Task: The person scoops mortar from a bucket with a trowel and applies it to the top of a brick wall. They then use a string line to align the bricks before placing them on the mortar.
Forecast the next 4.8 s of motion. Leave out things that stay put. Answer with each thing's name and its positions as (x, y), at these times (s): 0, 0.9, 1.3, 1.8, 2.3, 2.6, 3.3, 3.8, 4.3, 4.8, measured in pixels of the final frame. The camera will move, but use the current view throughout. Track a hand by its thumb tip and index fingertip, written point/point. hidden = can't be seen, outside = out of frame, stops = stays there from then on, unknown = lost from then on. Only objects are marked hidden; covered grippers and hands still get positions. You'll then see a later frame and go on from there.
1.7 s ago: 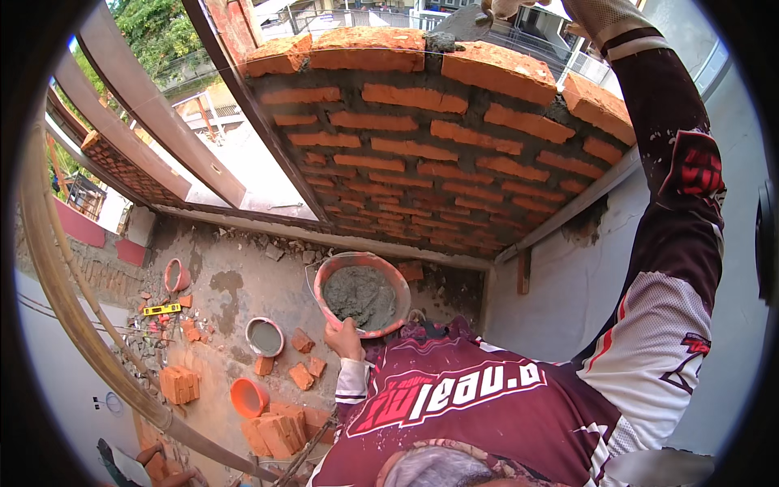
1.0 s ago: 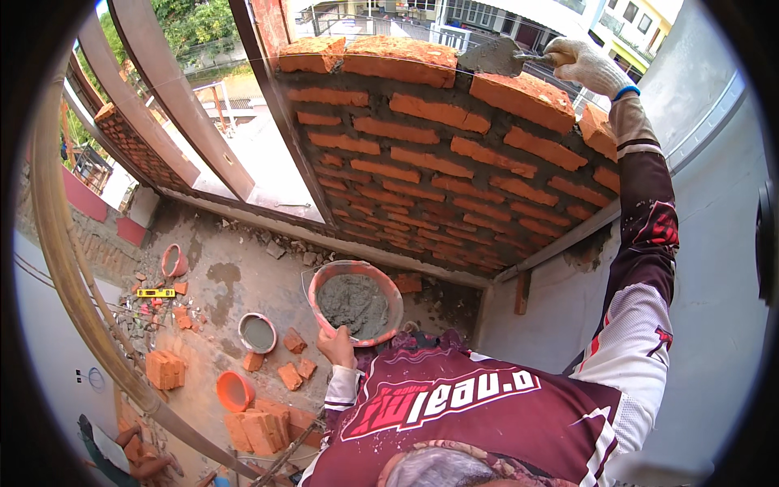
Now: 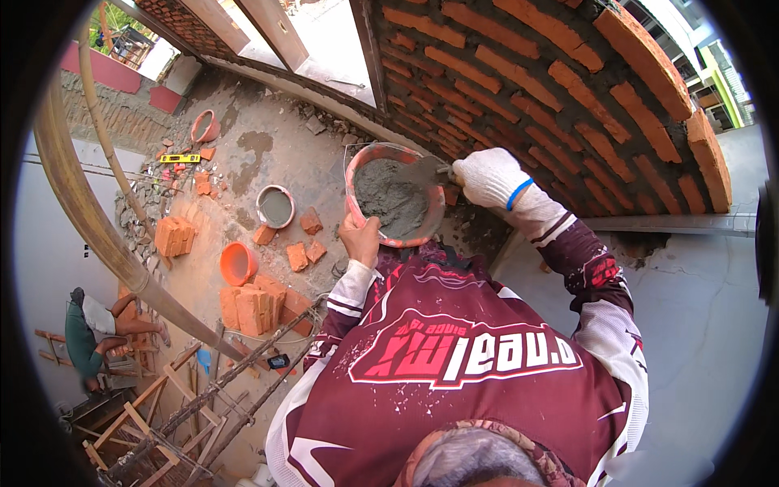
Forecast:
steel trowel with wooden handle: (436, 173) (415, 217) (428, 185) outside hidden outside outside (385, 181) (412, 212) (429, 162)
right hand: (471, 181)/(470, 174) (436, 224)/(438, 216) (459, 196)/(463, 185) unknown

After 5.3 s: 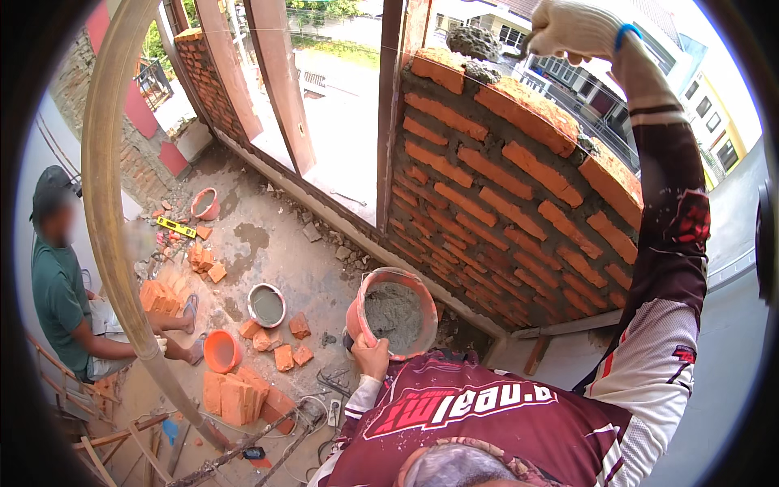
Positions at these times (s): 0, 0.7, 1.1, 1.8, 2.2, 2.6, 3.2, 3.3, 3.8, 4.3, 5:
steel trowel with wooden handle: (505, 51) (459, 34) (430, 109) (431, 123) (476, 151) (417, 210) (409, 303) (398, 313) (400, 307) (397, 326) (425, 139)
left hand: (382, 340)/(374, 347) (377, 341)/(370, 349) (373, 341)/(368, 346) (368, 347)/(361, 353) stops
right hand: (539, 49)/(543, 49) (488, 31)/(491, 26) (468, 135)/(480, 127) (443, 149)/(445, 149) (492, 184)/(505, 176) (447, 207)/(450, 212) (435, 307)/(436, 301) (422, 320)/(422, 316) (433, 315)/(430, 309) (423, 330)/(425, 320) (456, 156)/(461, 161)

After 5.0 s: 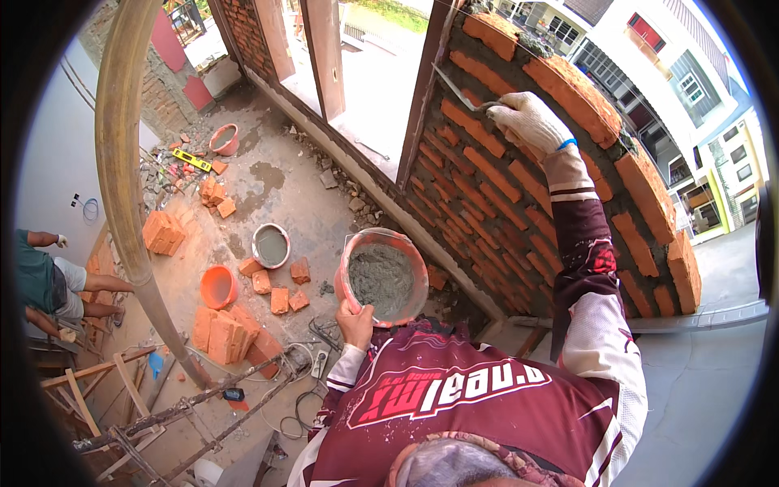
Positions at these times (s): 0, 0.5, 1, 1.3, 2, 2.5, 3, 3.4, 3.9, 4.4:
steel trowel with wooden handle: (464, 99) (458, 110) (445, 158) (459, 92) (389, 287) (408, 263) (435, 204) (455, 129) (469, 99) (434, 194)
right hand: (493, 122)/(497, 129) (473, 119)/(486, 121) (483, 172)/(490, 162) (483, 115)/(484, 124) (407, 289)/(409, 285) (436, 276)/(439, 264) (474, 200)/(472, 194) (476, 137)/(488, 137) (486, 117)/(501, 120) (478, 190)/(475, 178)

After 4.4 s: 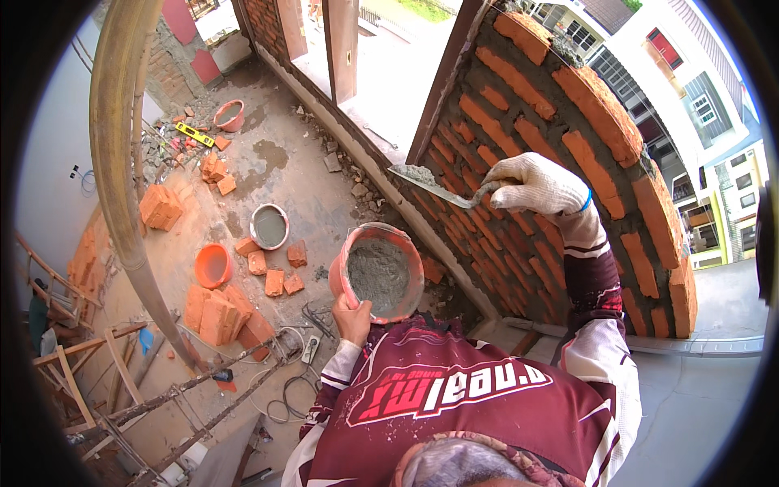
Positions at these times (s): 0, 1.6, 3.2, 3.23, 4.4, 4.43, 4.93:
pinkish-red mortar bucket with wire handle: (377, 273) (381, 275) (414, 272) (416, 273) (420, 275) (420, 275) (427, 277)
steel trowel with wooden handle: (448, 195) (455, 194) (448, 267) (448, 269) (433, 301) (436, 300) (635, 294)
left hand: (365, 301)/(357, 308) (364, 299)/(356, 306) (385, 288)/(381, 285) (386, 288)/(382, 288) (394, 293)/(389, 291) (393, 293)/(389, 291) (398, 289)/(399, 279)
right hand: (494, 196)/(491, 182) (506, 187)/(493, 177) (460, 287)/(463, 283) (461, 288)/(464, 283) (451, 320)/(453, 310) (455, 320)/(456, 310) (649, 327)/(653, 312)

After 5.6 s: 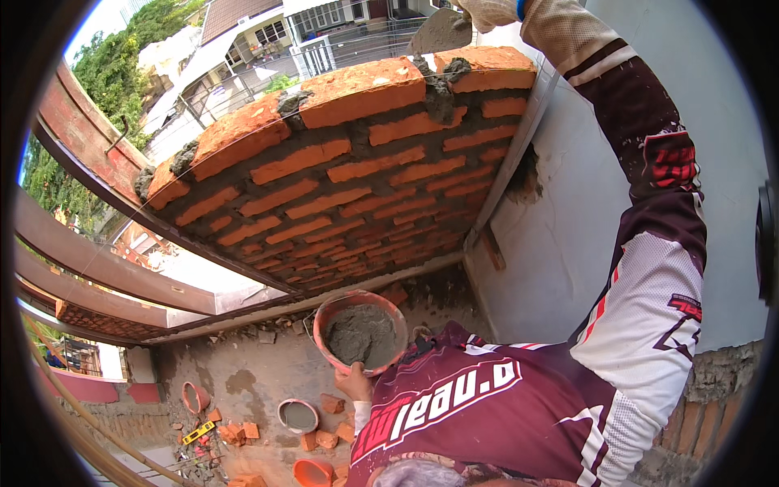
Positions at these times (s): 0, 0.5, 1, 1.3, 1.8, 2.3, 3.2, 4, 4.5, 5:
steel trowel with wooden handle: (449, 29) (505, 62) (477, 30) (459, 145) (381, 161) (369, 305) (375, 335) (462, 39) (457, 60) (447, 49)
right hand: (462, 21)/(464, 8) (525, 83)/(536, 75) (498, 51)/(516, 46) (451, 176)/(450, 174) (369, 199)/(380, 195) (397, 307)/(396, 302) (398, 333)/(399, 325) (499, 49)/(503, 31) (493, 36)/(502, 27) (498, 34)/(508, 27)

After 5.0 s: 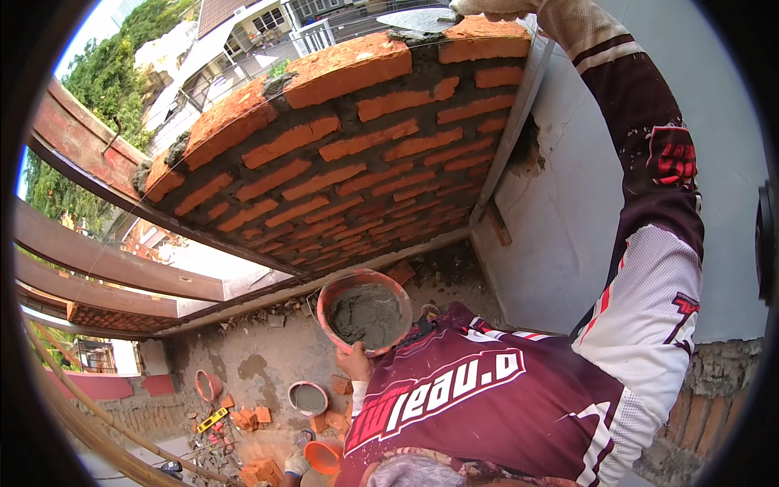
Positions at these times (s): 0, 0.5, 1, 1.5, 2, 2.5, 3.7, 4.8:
steel trowel with wooden handle: (432, 19) (382, 221) (369, 305) (373, 317) (386, 313) (384, 291) (383, 291) (385, 318)
right hand: (484, 1)/outside (416, 217)/(420, 206) (398, 300)/(398, 297) (402, 312)/(398, 306) (401, 310)/(402, 305) (408, 292)/(411, 283) (409, 291)/(413, 286) (402, 315)/(402, 310)

